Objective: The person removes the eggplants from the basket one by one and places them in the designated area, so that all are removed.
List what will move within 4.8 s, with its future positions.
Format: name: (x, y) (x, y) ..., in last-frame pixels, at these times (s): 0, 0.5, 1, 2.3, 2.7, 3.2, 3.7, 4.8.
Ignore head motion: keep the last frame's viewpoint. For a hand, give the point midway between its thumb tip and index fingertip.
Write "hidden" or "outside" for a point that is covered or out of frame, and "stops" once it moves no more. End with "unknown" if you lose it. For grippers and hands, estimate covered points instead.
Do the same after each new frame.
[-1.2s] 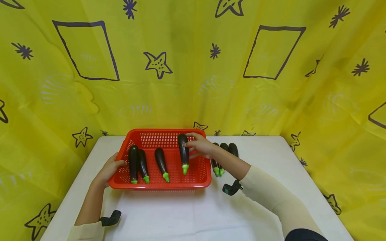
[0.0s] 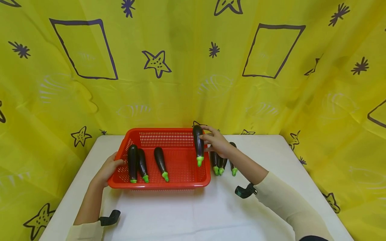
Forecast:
dark purple eggplant with green stem: (198, 144) (207, 145) (213, 146) (234, 150) (238, 151) (243, 153) (244, 156) (242, 157)
right hand: (203, 132) (211, 133) (219, 134) (239, 138) (243, 140) (248, 143) (249, 148) (248, 149)

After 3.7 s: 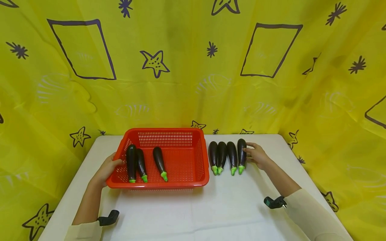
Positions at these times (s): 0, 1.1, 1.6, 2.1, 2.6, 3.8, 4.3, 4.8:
right hand: (248, 147) (246, 149) (248, 150) (247, 150) (247, 149) (235, 138) (222, 137) (213, 135)

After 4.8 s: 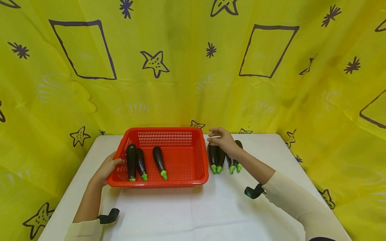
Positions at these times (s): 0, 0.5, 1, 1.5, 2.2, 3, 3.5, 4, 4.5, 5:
right hand: (212, 135) (200, 135) (190, 136) (183, 134) (176, 132) (171, 134) (167, 139) (165, 143) (161, 149) (160, 151)

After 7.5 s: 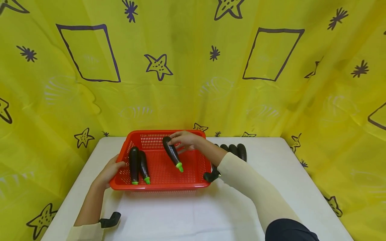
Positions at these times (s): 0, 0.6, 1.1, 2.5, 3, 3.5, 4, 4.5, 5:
dark purple eggplant with green stem: (172, 153) (179, 150) (184, 150) (198, 146) (206, 146) (215, 146) (223, 148) (231, 149) (239, 150)
right hand: (171, 142) (179, 136) (182, 137) (200, 132) (208, 132) (217, 133) (227, 135) (235, 136) (244, 137)

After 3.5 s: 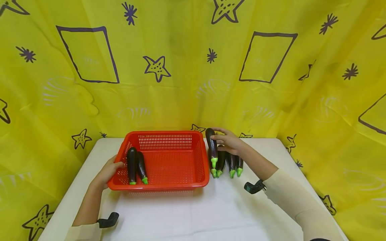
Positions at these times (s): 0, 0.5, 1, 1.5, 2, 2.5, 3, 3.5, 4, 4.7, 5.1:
dark purple eggplant with green stem: (212, 147) (221, 148) (228, 149) (235, 150) (242, 151) (248, 154) (248, 157) stops
right hand: (215, 133) (224, 135) (232, 136) (240, 138) (247, 139) (254, 143) (254, 146) (253, 148) (253, 149) (253, 145) (250, 140)

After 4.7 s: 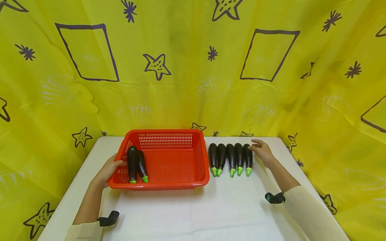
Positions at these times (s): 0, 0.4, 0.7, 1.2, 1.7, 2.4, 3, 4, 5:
right hand: (254, 144) (251, 139) (244, 137) (232, 136) (213, 136) (189, 135) (171, 131) (159, 137) (147, 144)

